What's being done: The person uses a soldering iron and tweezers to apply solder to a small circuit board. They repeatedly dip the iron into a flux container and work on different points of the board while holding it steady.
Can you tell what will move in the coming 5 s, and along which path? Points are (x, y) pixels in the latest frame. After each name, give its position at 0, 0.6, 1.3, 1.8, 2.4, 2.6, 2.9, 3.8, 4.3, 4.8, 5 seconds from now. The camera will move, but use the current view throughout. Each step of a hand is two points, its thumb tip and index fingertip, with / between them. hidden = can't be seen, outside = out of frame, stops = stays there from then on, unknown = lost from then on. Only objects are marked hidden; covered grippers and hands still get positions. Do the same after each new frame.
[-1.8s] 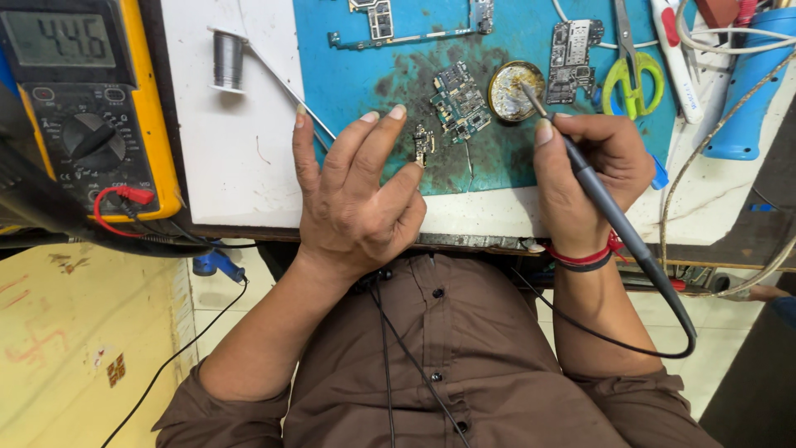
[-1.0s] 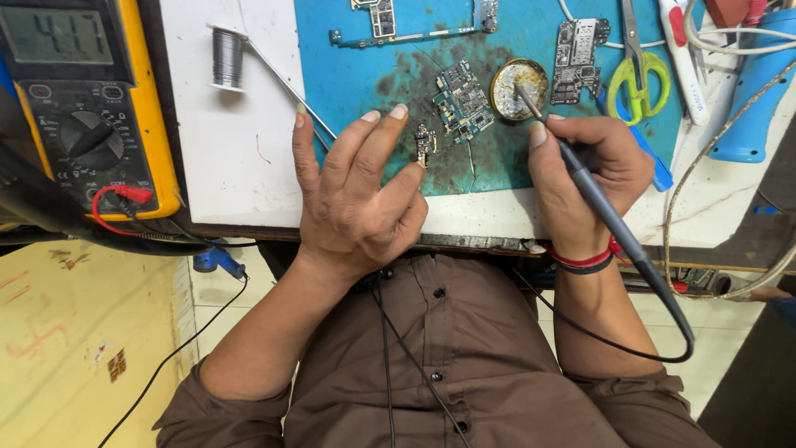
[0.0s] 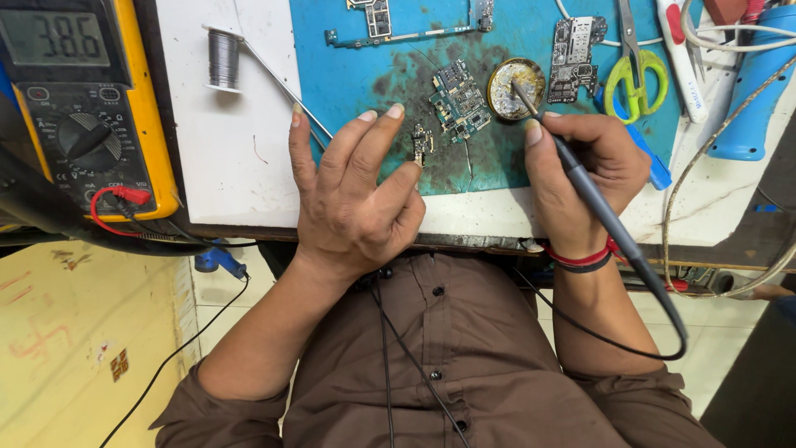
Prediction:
left hand: (404, 179)/(411, 172) (516, 130)/(504, 69) (510, 122)/(502, 72) (509, 124)/(501, 72) (507, 122)/(502, 68) stops
right hand: (539, 126)/(554, 131) (541, 129)/(554, 132) (542, 128)/(554, 130) (541, 129)/(554, 129) (538, 130)/(550, 128) (544, 129)/(556, 129) (547, 129)/(559, 131) (555, 125)/(566, 131) (546, 127)/(556, 129) stops

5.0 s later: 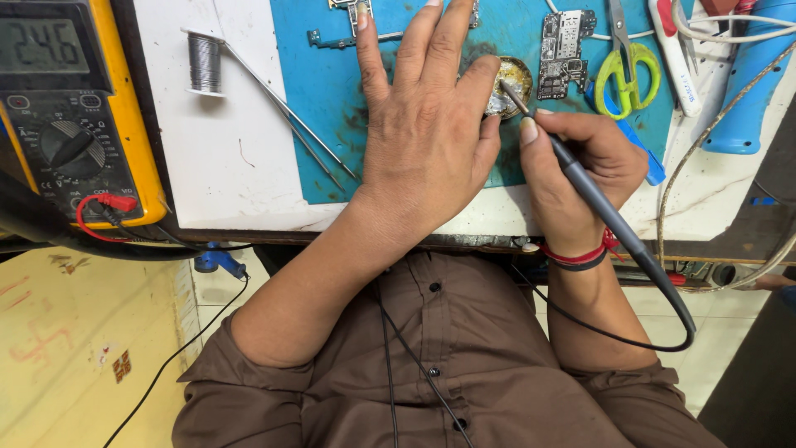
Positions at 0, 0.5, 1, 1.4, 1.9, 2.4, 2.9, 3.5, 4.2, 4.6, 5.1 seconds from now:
grey soldering iron: (587, 189) (585, 191) (585, 188) (582, 187) (580, 188) (588, 191) (589, 192) (593, 195) (591, 194) (545, 226) (548, 232)
spool of solder wire: (204, 62) (204, 62) (204, 62) (204, 62) (204, 62) (204, 62) (204, 62) (204, 62) (196, 49) stops
metal tweezers: (286, 112) (286, 112) (286, 112) (286, 112) (286, 112) (286, 112) (286, 112) (286, 112) (256, 93) stops
left hand: (491, 119)/(487, 65) (491, 122)/(488, 65) (489, 120)/(490, 64) (489, 119)/(489, 63) (491, 120)/(485, 62) (489, 119)/(486, 60) (490, 119)/(487, 60) (416, 151)/(407, 123) (369, 168)/(370, 150) (390, 179)/(389, 174) (406, 169)/(389, 152)
right hand: (532, 121)/(544, 120) (530, 125)/(541, 118) (526, 128)/(535, 120) (523, 128)/(531, 123) (523, 128)/(531, 123) (528, 126)/(540, 120) (531, 125)/(541, 125) (536, 126)/(551, 130) (538, 124)/(552, 131) (489, 170)/(505, 163) (480, 181)/(495, 179)

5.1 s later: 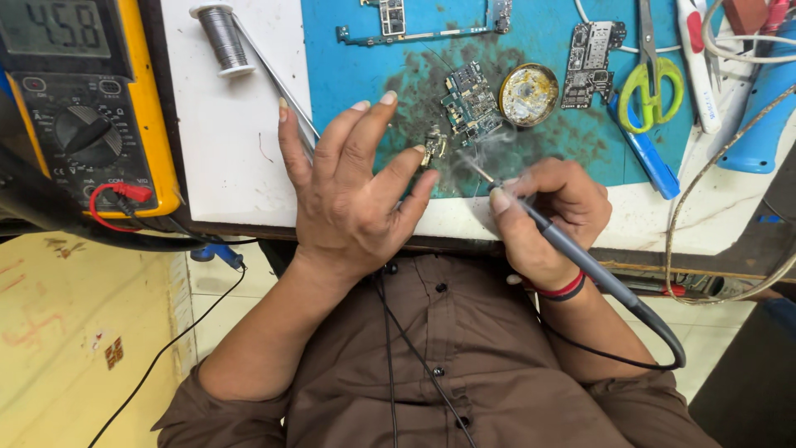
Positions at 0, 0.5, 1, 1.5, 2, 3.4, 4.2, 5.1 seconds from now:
grey soldering iron: (567, 246) (540, 248) (535, 246) (534, 245) (526, 254) (525, 255) (527, 256) (520, 254)
left hand: (428, 176)/(412, 158) (410, 182)/(416, 171) (413, 185)/(414, 172) stops
right hand: (502, 192)/(517, 190) (473, 200)/(489, 198) (467, 198)/(484, 196) (466, 196)/(483, 194) (469, 200)/(481, 201) (464, 199)/(476, 196) (467, 199)/(479, 199) (461, 201)/(474, 196)

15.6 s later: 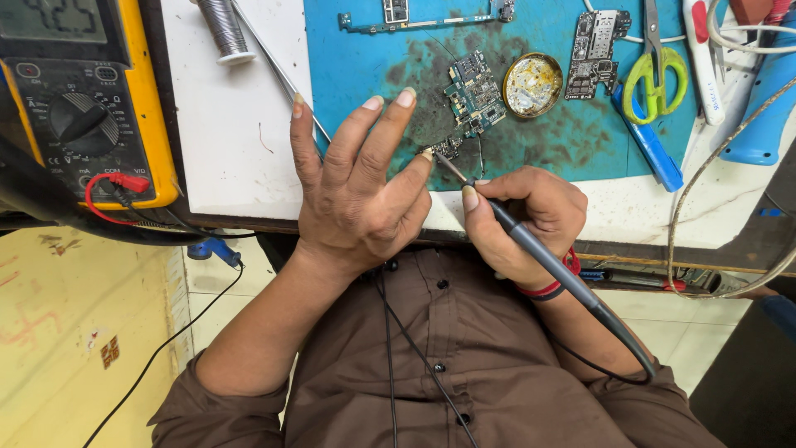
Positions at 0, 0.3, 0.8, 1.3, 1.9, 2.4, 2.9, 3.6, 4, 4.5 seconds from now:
grey soldering iron: (531, 244) (529, 244) (527, 242) (526, 243) (521, 244) (537, 250) (546, 251) (559, 255) (555, 249) (549, 242)
right hand: (471, 190)/(486, 192) (469, 191)/(483, 193) (469, 189)/(480, 186) (467, 190)/(480, 187) (462, 192)/(478, 190) (481, 196)/(496, 199) (490, 198)/(505, 198) (501, 196)/(515, 193) (499, 193)/(511, 190) (493, 185)/(498, 166)

